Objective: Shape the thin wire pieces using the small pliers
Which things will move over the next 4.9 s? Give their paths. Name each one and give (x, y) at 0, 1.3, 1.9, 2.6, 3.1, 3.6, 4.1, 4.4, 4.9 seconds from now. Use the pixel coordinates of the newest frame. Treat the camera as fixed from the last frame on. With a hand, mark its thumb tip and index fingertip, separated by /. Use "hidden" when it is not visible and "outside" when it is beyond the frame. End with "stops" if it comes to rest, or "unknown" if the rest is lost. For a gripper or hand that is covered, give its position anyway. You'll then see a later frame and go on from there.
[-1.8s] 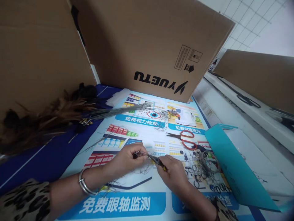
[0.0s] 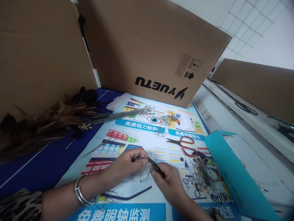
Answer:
small black and yellow pliers: (156, 167) (154, 161) (150, 159) stops
looped wire piece with dark beads: (142, 158) (139, 157) (136, 153) (137, 154) (137, 154) (136, 156) (137, 155) stops
left hand: (147, 159)/(146, 162) (141, 155)/(143, 158) (138, 151)/(141, 154) (141, 153)/(141, 157) (140, 154)/(141, 158) (139, 154)/(141, 158) (137, 154)/(140, 156) (138, 153)/(140, 156) (140, 153)/(140, 155)
right hand: (154, 171)/(158, 179) (155, 165)/(156, 166) (150, 163)/(151, 166) (148, 167)/(149, 177) (151, 166)/(156, 176) (154, 165)/(155, 169) stops

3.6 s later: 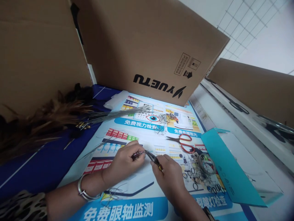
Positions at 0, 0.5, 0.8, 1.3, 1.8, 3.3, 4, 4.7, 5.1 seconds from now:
small black and yellow pliers: (154, 160) (153, 158) (153, 158) (153, 158) (155, 160) (164, 155) (166, 154) (171, 153) (164, 157)
looped wire piece with dark beads: (140, 154) (140, 153) (139, 152) (140, 152) (140, 152) (145, 160) (146, 161) (145, 162) (146, 165)
left hand: (142, 152)/(144, 156) (140, 152)/(143, 154) (140, 152)/(143, 154) (142, 152)/(143, 153) (146, 154)/(144, 156) (149, 155)/(148, 156) (150, 154)/(150, 156) (149, 154)/(149, 156) (150, 157)/(149, 158)
right hand: (156, 163)/(157, 166) (155, 162)/(156, 165) (154, 161)/(156, 164) (155, 162)/(156, 164) (155, 165)/(163, 171) (158, 162)/(157, 164) (160, 163)/(159, 162) (164, 162)/(162, 160) (159, 165)/(157, 163)

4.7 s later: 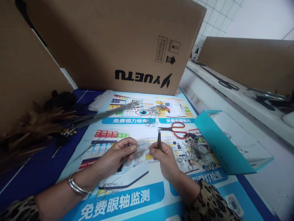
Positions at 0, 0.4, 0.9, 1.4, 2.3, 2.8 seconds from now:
small black and yellow pliers: (159, 141) (153, 146) (150, 147) (159, 140) (168, 135) (166, 135)
looped wire piece with dark beads: (134, 154) (135, 156) (137, 154) (138, 154) (135, 124) (133, 111)
left hand: (136, 146)/(137, 147) (138, 148)/(138, 150) (139, 146)/(139, 152) (142, 145)/(143, 150) unknown
right hand: (153, 150)/(151, 149) (148, 154)/(146, 153) (146, 156)/(145, 152) (154, 149)/(154, 145) (163, 139)/(161, 141) (161, 140)/(158, 143)

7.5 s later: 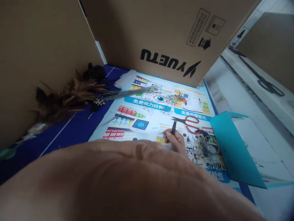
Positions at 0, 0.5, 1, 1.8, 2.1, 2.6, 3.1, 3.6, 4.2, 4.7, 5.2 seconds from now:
small black and yellow pliers: hidden (180, 128) (180, 128) (182, 128) (177, 130) (163, 138) (165, 142) (165, 144) (166, 143) (166, 148) (160, 151)
small tangle of thin wires: hidden (169, 111) (171, 115) (158, 127) stops

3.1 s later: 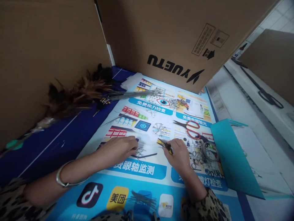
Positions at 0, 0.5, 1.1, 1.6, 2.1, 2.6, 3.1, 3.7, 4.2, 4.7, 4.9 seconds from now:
small black and yellow pliers: (166, 145) (166, 147) (166, 147) (167, 151) (161, 154) (164, 150) (160, 140) (159, 145) stops
short thin wire piece: hidden (139, 149) (139, 150) (139, 150) (143, 145) (150, 144) (154, 142) (155, 145) (150, 136) (150, 139) (149, 140)
left hand: (136, 150)/(135, 151) (136, 150)/(138, 150) (136, 154)/(135, 155) (138, 150)/(136, 152) (142, 146)/(142, 146) (147, 145)/(147, 145) (153, 142)/(152, 144) (154, 145)/(154, 147) (149, 130)/(148, 135) (150, 134)/(149, 139) (150, 135)/(148, 141)
right hand: (166, 148)/(167, 145) (165, 149)/(167, 145) (165, 149)/(167, 146) (165, 154)/(164, 148) (160, 159)/(160, 150) (163, 156)/(161, 154) (157, 145)/(157, 148) (153, 149)/(155, 153) (160, 146)/(161, 142) (162, 145)/(163, 139) (162, 146)/(162, 140)

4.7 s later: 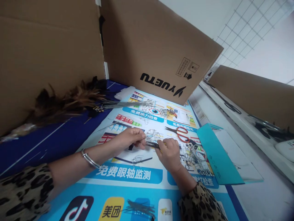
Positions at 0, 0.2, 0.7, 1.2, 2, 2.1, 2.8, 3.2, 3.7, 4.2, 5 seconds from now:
small black and yellow pliers: (154, 145) (153, 146) (153, 147) (152, 148) (151, 148) (151, 148) (153, 151) (153, 151) (151, 152) (151, 150) (149, 150)
short thin wire piece: (146, 141) (146, 142) (144, 144) (144, 145) (144, 144) (144, 144) (145, 145) (145, 145) (143, 146) stops
left hand: (147, 134)/(146, 140) (148, 136)/(145, 142) (147, 139)/(144, 145) (147, 140)/(144, 144) (148, 139)/(144, 143) (147, 139)/(145, 143) (147, 142)/(146, 144) (148, 141)/(146, 144) (146, 144)/(143, 148) (146, 141)/(143, 145) (147, 141)/(143, 146)
right hand: (157, 146)/(158, 142) (157, 147)/(157, 142) (157, 147)/(157, 143) (157, 148)/(156, 143) (154, 150)/(157, 149) (153, 151)/(156, 149) (152, 156)/(157, 159) (152, 155)/(156, 158) (151, 155)/(155, 157) (155, 151)/(156, 149) (156, 150)/(155, 146)

